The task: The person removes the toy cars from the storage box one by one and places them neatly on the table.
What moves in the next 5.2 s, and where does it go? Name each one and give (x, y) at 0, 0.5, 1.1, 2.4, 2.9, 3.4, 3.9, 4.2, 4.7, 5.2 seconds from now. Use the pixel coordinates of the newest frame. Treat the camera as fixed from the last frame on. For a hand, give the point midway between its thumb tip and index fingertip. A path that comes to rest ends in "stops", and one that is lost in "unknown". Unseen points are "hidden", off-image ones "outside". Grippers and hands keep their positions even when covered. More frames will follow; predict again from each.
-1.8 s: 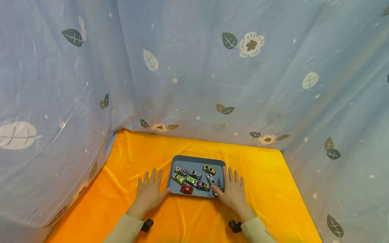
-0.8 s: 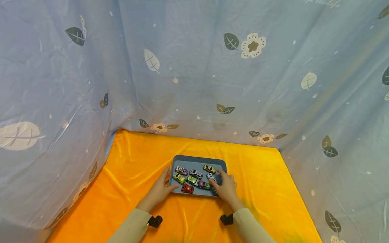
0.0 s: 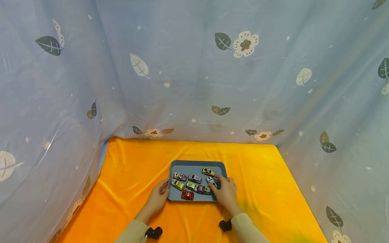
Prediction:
white and blue toy car: (211, 182) (212, 182) (212, 181) (237, 166) (240, 168) stops
right hand: (213, 182) (213, 182) (213, 182) (240, 167) (242, 169) (242, 169) (243, 168) (243, 168) (241, 162) (217, 163)

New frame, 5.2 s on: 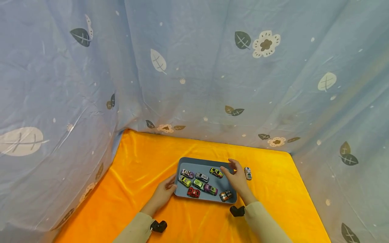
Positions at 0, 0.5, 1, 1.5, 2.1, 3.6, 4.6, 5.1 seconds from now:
yellow and black toy car: (216, 173) (216, 173) (216, 172) (215, 171) (214, 173) (243, 169) (255, 173) (254, 174)
right hand: (226, 164) (219, 167) (216, 170) (217, 172) (217, 176) (245, 171) (259, 176) (258, 176)

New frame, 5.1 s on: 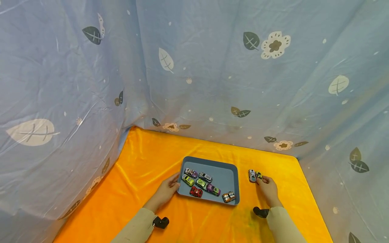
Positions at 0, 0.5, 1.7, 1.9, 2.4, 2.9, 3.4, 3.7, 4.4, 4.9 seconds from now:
orange and white toy car: (229, 196) (229, 196) (229, 196) (229, 196) (229, 196) (228, 197) (228, 196) (227, 194) (225, 189) (231, 179)
right hand: (262, 179) (262, 179) (231, 180) (229, 183) (228, 188) (227, 192) (227, 195) (226, 195) (224, 191) (230, 181)

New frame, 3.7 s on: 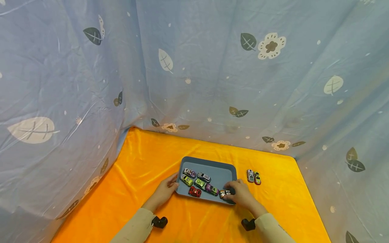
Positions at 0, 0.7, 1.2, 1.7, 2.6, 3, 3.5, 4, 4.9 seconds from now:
orange and white toy car: (226, 194) (224, 189) (230, 179) (240, 176) (266, 177) stops
right hand: (225, 194) (223, 191) (228, 180) (238, 176) (269, 176) stops

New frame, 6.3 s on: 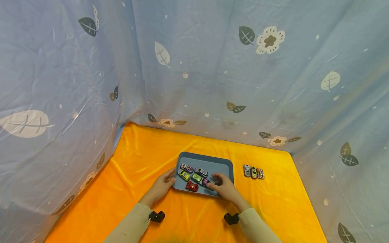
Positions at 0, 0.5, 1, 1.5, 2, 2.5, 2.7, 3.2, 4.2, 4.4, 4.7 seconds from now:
purple and green toy car: (208, 184) (209, 184) (209, 184) (209, 183) (218, 174) (236, 168) (244, 168) (264, 171) (269, 172) stops
right hand: (211, 181) (210, 185) (210, 186) (210, 186) (219, 177) (236, 171) (246, 171) (267, 174) (273, 174) stops

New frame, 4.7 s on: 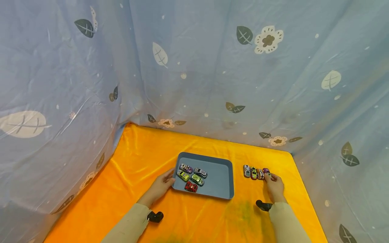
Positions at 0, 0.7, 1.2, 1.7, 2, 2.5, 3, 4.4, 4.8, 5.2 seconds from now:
right hand: (272, 175) (272, 174) (275, 175) (272, 170) (252, 165) (214, 175) (196, 182) (191, 187) stops

